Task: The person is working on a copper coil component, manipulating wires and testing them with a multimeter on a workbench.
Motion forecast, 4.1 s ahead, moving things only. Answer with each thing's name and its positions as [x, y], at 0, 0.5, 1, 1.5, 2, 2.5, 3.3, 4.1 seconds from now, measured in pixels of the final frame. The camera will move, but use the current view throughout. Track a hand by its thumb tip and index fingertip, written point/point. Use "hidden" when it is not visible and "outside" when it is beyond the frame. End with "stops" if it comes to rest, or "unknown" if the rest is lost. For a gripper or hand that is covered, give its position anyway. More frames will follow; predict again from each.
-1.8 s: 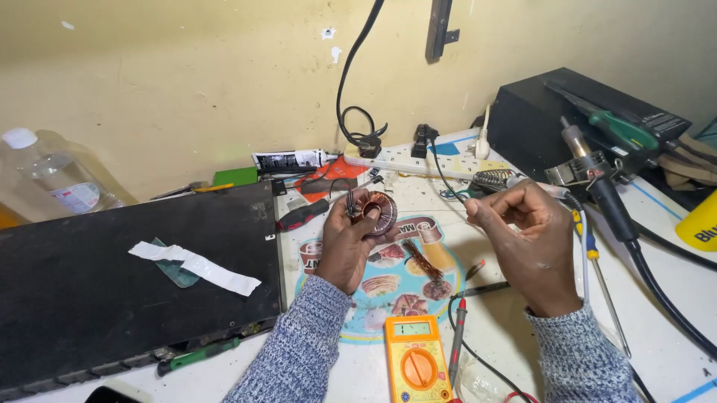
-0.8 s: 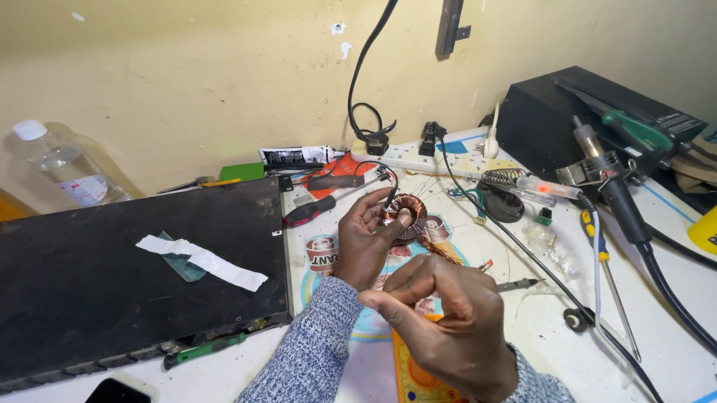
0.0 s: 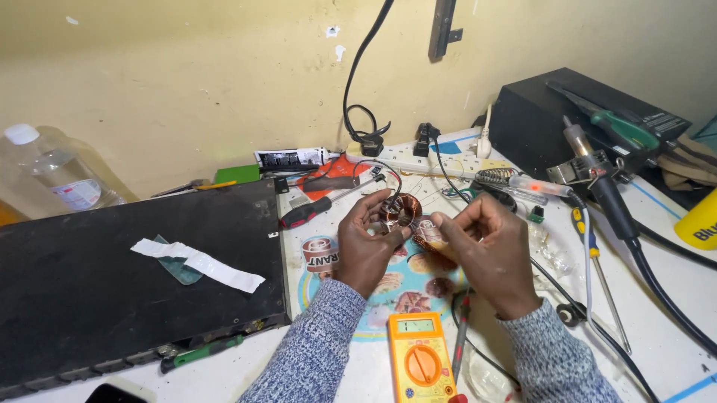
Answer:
left hand: [406, 229]/[386, 190] [409, 232]/[394, 193] [407, 219]/[389, 191] [393, 210]/[382, 192] [390, 211]/[381, 193] [400, 213]/[388, 190] [400, 213]/[388, 192] [406, 225]/[382, 188]
right hand: [440, 216]/[456, 231] [433, 226]/[432, 213] [434, 216]/[429, 213] [524, 174]/[513, 171] [474, 201]/[473, 189] [458, 203]/[453, 186] [451, 216]/[446, 204] [488, 194]/[494, 191]

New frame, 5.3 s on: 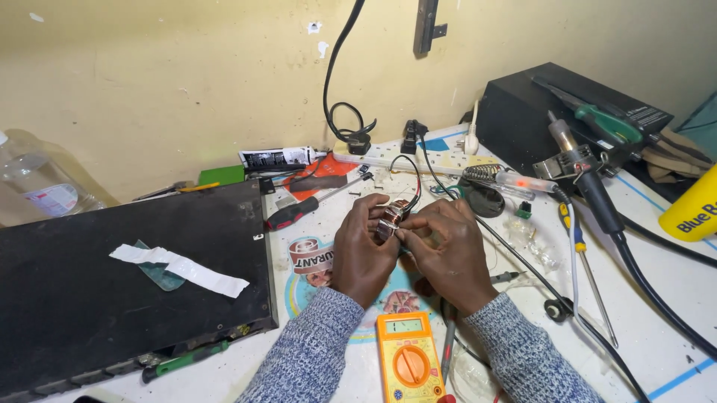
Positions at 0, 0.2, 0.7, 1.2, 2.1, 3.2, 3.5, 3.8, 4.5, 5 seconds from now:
toroidal copper coil with leads: [389, 221] [389, 221] [386, 221] [390, 224] [392, 224] [396, 237] [397, 241] [393, 240] [388, 238] [407, 226]
left hand: [395, 235]/[383, 197] [395, 234]/[387, 198] [393, 231]/[386, 199] [398, 231]/[394, 202] [401, 230]/[398, 204] [397, 224]/[399, 211] [400, 220]/[399, 213] [397, 215]/[394, 209] [372, 197]/[380, 209] [393, 220]/[391, 205]
right hand: [399, 233]/[398, 224] [395, 232]/[398, 233] [400, 233]/[397, 219] [412, 216]/[406, 212] [405, 216]/[408, 219] [407, 217]/[403, 207] [400, 212]/[400, 207] [399, 241]/[394, 210] [396, 239]/[398, 213] [413, 220]/[421, 195]

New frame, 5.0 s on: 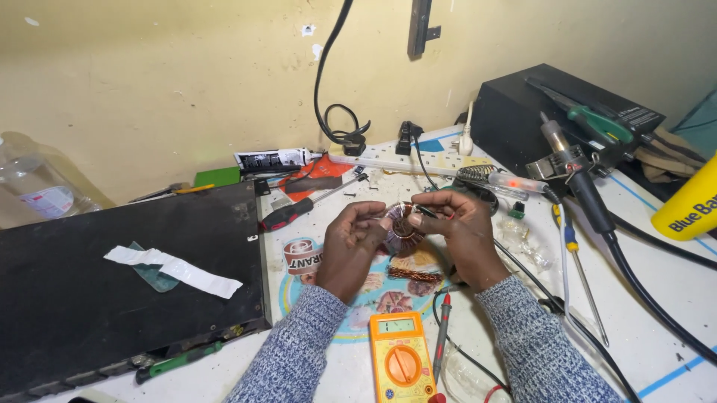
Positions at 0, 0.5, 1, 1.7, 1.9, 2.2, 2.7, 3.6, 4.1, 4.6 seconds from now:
toroidal copper coil with leads: [400, 227] [394, 222] [384, 216] [380, 216] [379, 215] [374, 214] [358, 208] [355, 205] [356, 200] [345, 200]
elongated bundle of copper wire: [414, 274] [414, 274] [414, 274] [403, 277] [404, 276] [403, 276] [387, 270] [382, 265] [382, 265] [380, 248]
left hand: [385, 221]/[384, 206] [395, 217]/[390, 216] [383, 212]/[378, 214] [374, 210]/[373, 213] [372, 209]/[373, 213] [367, 208]/[368, 214] [343, 198]/[348, 201] [341, 196]/[344, 203] [345, 196]/[347, 205] [338, 199]/[339, 198]
right hand: [405, 221]/[414, 196] [404, 219]/[410, 191] [423, 207]/[423, 195] [404, 227]/[409, 216] [415, 211]/[408, 217] [439, 214]/[446, 234] [489, 213]/[497, 237] unknown

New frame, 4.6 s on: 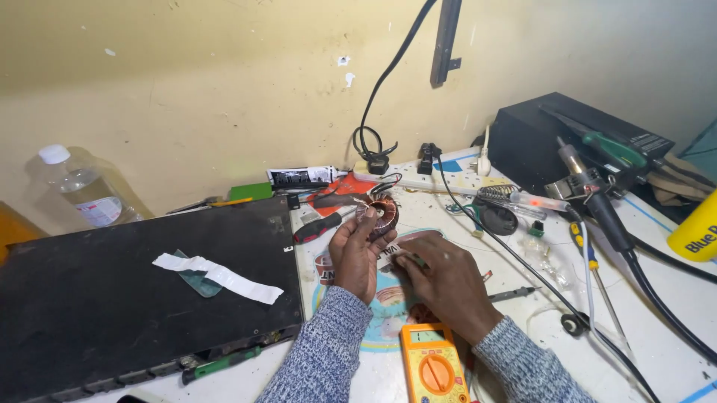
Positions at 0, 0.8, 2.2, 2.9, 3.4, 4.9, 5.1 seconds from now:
toroidal copper coil with leads: [378, 214] [368, 229] [380, 233] [380, 233] [381, 233] [413, 218] [409, 221]
elongated bundle of copper wire: [412, 259] [395, 258] hidden hidden hidden [379, 238] [382, 236]
left hand: [373, 213]/[372, 211] [373, 221]/[354, 228] [390, 271]/[394, 259] [357, 262]/[366, 259] [364, 264]/[363, 257] [373, 244]/[379, 245] [375, 241]/[386, 238]
right hand: [400, 261]/[396, 245] [412, 264]/[411, 260] [394, 267]/[387, 255] [411, 263]/[404, 252] [391, 251]/[381, 234] [419, 231]/[414, 219] [422, 232]/[418, 221]

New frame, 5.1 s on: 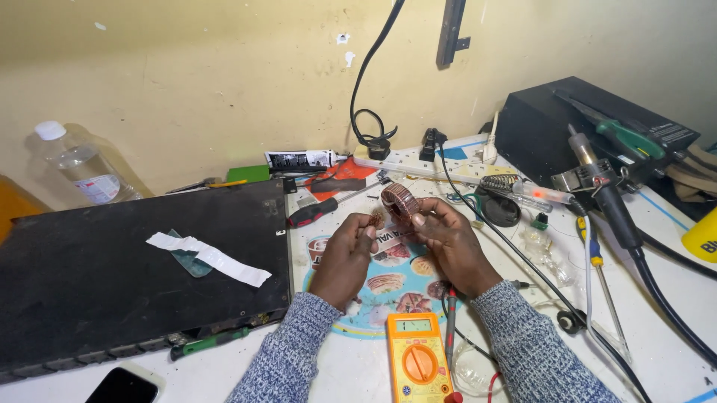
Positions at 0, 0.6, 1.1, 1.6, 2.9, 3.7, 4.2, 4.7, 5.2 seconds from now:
toroidal copper coil with leads: [401, 208] [382, 221] [374, 231] [377, 227] [347, 203] [365, 203] [387, 215] stops
elongated bundle of copper wire: [374, 223] hidden hidden [435, 257] [383, 228] [394, 224] [403, 235] hidden hidden
left hand: [365, 228]/[377, 225] [368, 228]/[370, 225] [378, 217]/[381, 234] [384, 218]/[384, 227] [342, 209]/[348, 206] [348, 210]/[359, 209] [370, 218]/[378, 218] [368, 222]/[379, 210] [368, 221]/[378, 208]
right hand: [414, 220]/[411, 209] [392, 235]/[394, 217] [389, 255]/[390, 223] [459, 227]/[450, 233] [402, 231]/[408, 222] [410, 234]/[407, 220] [410, 238]/[409, 222] [411, 238]/[400, 221] [402, 235]/[400, 224]

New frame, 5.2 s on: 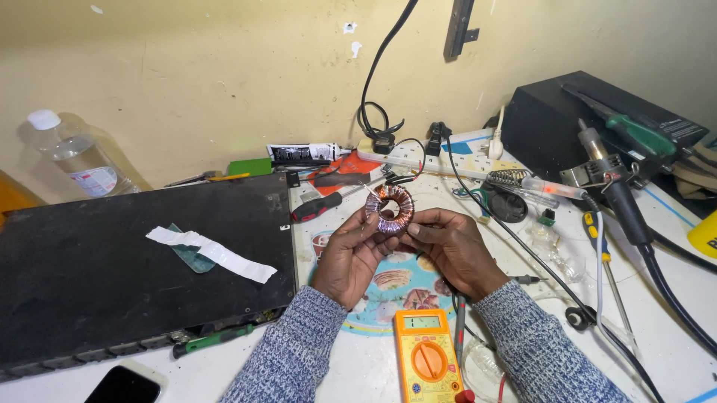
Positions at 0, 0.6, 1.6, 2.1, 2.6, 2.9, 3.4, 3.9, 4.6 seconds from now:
elongated bundle of copper wire: hidden hidden [401, 219] [391, 214] [391, 210] [393, 203] [399, 206] [394, 210] [440, 206]
left hand: [375, 215]/[385, 202] [378, 218]/[388, 205] [384, 219]/[394, 214] [377, 215]/[386, 212] [374, 215]/[383, 210] [377, 219]/[389, 209] [389, 218]/[390, 201] [387, 214]/[386, 198] [376, 213]/[381, 207]
right hand: [408, 230]/[407, 219] [413, 231]/[415, 215] [418, 236]/[427, 220] [413, 233]/[413, 215] [415, 232]/[410, 212] [409, 235]/[412, 218] [426, 224]/[420, 199] [415, 227]/[418, 187] [456, 200]/[455, 191]

